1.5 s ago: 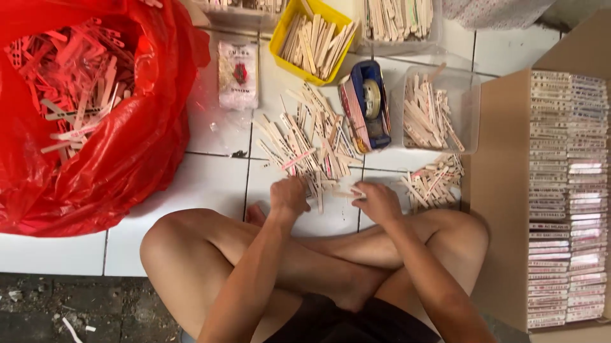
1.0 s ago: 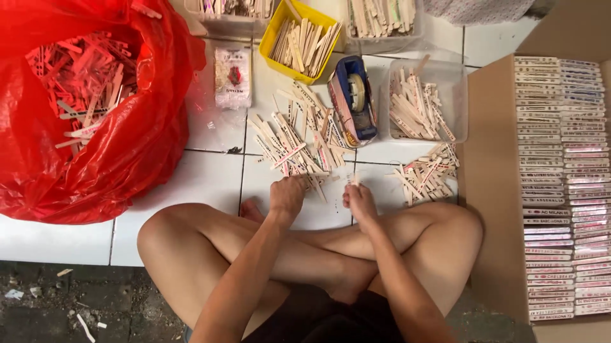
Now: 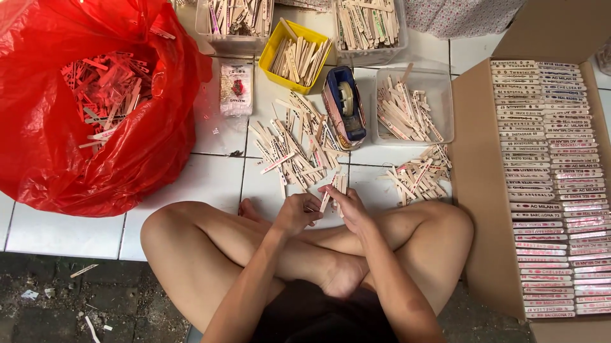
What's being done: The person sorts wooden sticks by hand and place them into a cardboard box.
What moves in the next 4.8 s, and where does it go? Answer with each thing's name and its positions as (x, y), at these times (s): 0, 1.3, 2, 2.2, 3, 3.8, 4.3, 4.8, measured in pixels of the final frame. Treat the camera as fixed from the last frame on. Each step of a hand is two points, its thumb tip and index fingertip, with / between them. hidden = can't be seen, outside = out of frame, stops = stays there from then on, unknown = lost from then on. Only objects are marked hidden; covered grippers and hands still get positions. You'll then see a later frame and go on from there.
bunch of printed wooden sticks: (337, 192) (332, 196) (353, 191) (405, 188) (371, 192) (356, 195) (434, 199) (420, 197)
left hand: (322, 217)/(321, 207) (317, 198)/(316, 199) (321, 191)/(322, 196) (361, 187)/(359, 193) (347, 192)/(350, 186) (337, 196)/(335, 188) (336, 182)/(331, 181) (397, 185)/(406, 164)
right hand: (325, 184)/(319, 190) (313, 209)/(319, 201) (336, 196)/(339, 196) (384, 184)/(389, 183) (352, 192)/(350, 190) (340, 200)/(339, 200) (420, 192)/(420, 190) (402, 191)/(401, 192)

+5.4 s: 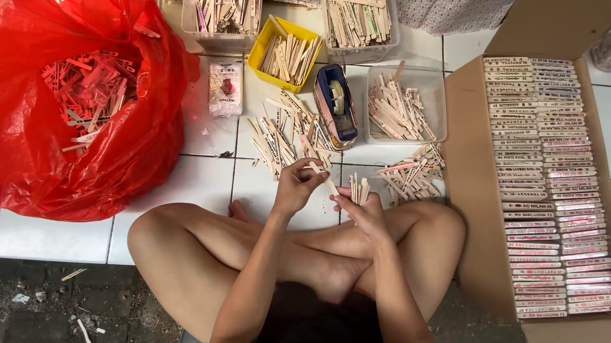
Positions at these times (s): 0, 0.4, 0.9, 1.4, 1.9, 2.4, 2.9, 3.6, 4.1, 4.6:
bunch of printed wooden sticks: (359, 191) (367, 193) (388, 181) (328, 203) (328, 174) (328, 196) (338, 192) (335, 195) (317, 206) (323, 185)
left hand: (327, 177)/(323, 165) (329, 180)/(325, 167) (330, 190)/(328, 181) (279, 158)/(271, 159) (295, 173)/(291, 169) (305, 194)/(311, 197) (314, 226)/(319, 222) (318, 208)/(318, 204) (277, 155)/(265, 160) (302, 177)/(299, 170)
right hand: (335, 198)/(335, 191) (345, 199)/(346, 193) (370, 178)/(375, 178) (318, 205)/(323, 223) (308, 177)/(307, 176) (312, 185)/(313, 190) (330, 182)/(327, 183) (324, 188)/(320, 198) (308, 212)/(310, 214) (306, 188)/(305, 187)

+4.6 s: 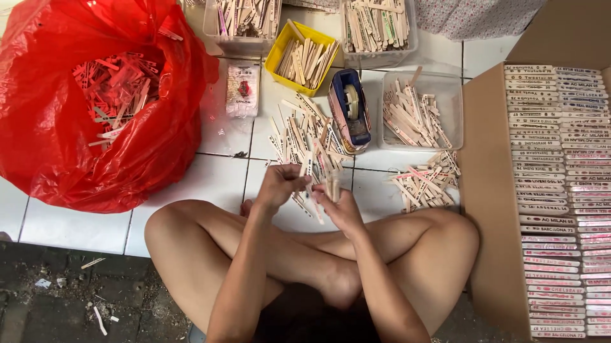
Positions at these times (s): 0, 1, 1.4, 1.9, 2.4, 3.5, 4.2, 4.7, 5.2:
bunch of printed wooden sticks: (333, 189) (341, 203) (359, 199) (355, 196) (324, 206) (340, 201) (349, 203) (353, 200) (352, 199)
left hand: (312, 180)/(310, 173) (324, 202)/(326, 201) (297, 207)/(300, 209) (336, 211)/(336, 206) (292, 167)/(280, 166) (325, 214)/(329, 221) (288, 195)/(293, 194) (299, 170)/(291, 169) (293, 171)/(295, 174)
right hand: (315, 191)/(314, 190) (328, 196)/(326, 206) (343, 190)/(345, 193) (339, 191)/(339, 195) (313, 215)/(323, 220) (321, 199)/(328, 208) (333, 201)/(334, 203) (339, 195)/(339, 199) (339, 191)/(339, 196)

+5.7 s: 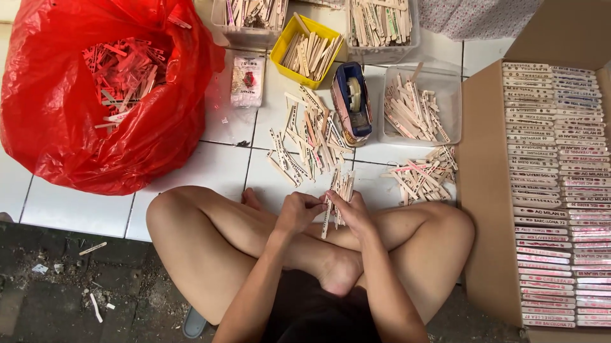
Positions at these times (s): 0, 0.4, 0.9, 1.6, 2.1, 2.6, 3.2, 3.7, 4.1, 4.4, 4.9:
bunch of printed wooden sticks: (340, 192) (325, 197) (343, 188) (348, 185) (322, 193) (340, 193) (345, 192) (331, 195) (333, 196) (324, 206) (316, 209)
left hand: (323, 207)/(324, 203) (313, 187)/(318, 168) (309, 171)/(307, 166) (298, 152)/(295, 149) (301, 190)/(298, 191) (319, 192)/(316, 193) (311, 193)/(319, 192) (314, 192)/(315, 187) (317, 202)/(325, 195) (316, 201)/(318, 172) (324, 213)/(311, 164)
right hand: (327, 189)/(329, 196) (310, 201)/(314, 208) (324, 189)/(327, 189) (332, 180)/(331, 181) (316, 195)/(319, 187) (326, 186)/(327, 186) (328, 183)/(330, 185) (314, 196)/(317, 193) (319, 191)/(321, 188) (308, 209)/(312, 205) (304, 216)/(304, 217)

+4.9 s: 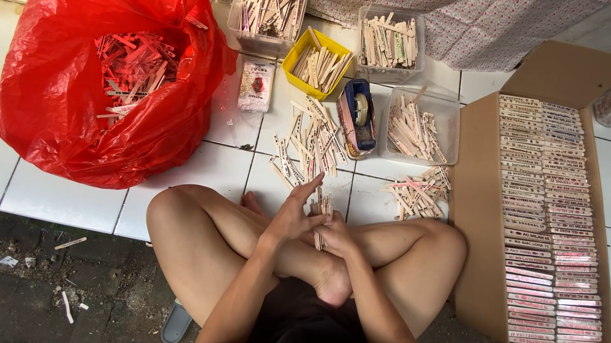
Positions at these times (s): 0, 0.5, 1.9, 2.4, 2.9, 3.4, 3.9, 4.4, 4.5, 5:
bunch of printed wooden sticks: (321, 217) (322, 221) (323, 222) (323, 214) (321, 212) (331, 209) (328, 211) (328, 212) (329, 212) (328, 217)
left hand: (330, 221)/(321, 172) (329, 218)/(326, 180) (316, 218)/(318, 197) (324, 214)/(330, 195) (314, 192)/(313, 188) (311, 193)/(312, 188) (318, 202)/(315, 198) (319, 204)/(317, 198) (321, 206)/(320, 198) (321, 212)/(323, 198)
right hand: (306, 224)/(307, 225) (307, 223)/(309, 223) (304, 226)/(308, 225) (313, 215)/(310, 221) (307, 215)/(309, 220) (316, 208)/(316, 207) (314, 210)/(315, 207) (314, 209)/(318, 203) (317, 209)/(320, 203) (312, 217)/(314, 209)

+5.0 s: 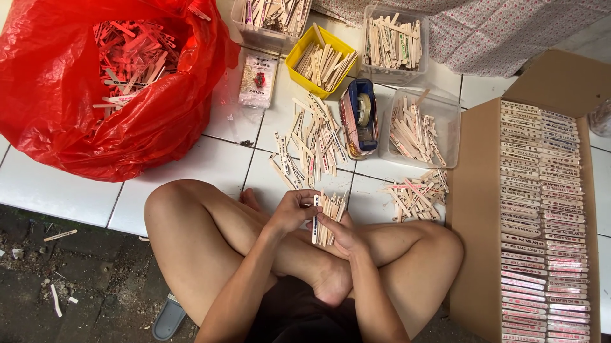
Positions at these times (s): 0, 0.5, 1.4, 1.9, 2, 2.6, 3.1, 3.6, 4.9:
left hand: (322, 212)/(324, 197) (320, 215)/(325, 201) (324, 205)/(323, 199) (303, 187)/(305, 177) (317, 199)/(321, 190) (318, 210)/(315, 196) (309, 204)/(312, 189) (325, 220)/(329, 182) (332, 212)/(328, 204)
right hand: (314, 216)/(315, 209) (305, 221)/(308, 215) (304, 215)/(306, 217) (311, 210)/(314, 207) (312, 210)/(315, 208) (310, 215)/(313, 210) (306, 218)/(311, 217) (300, 224)/(305, 219) (317, 212)/(311, 216)

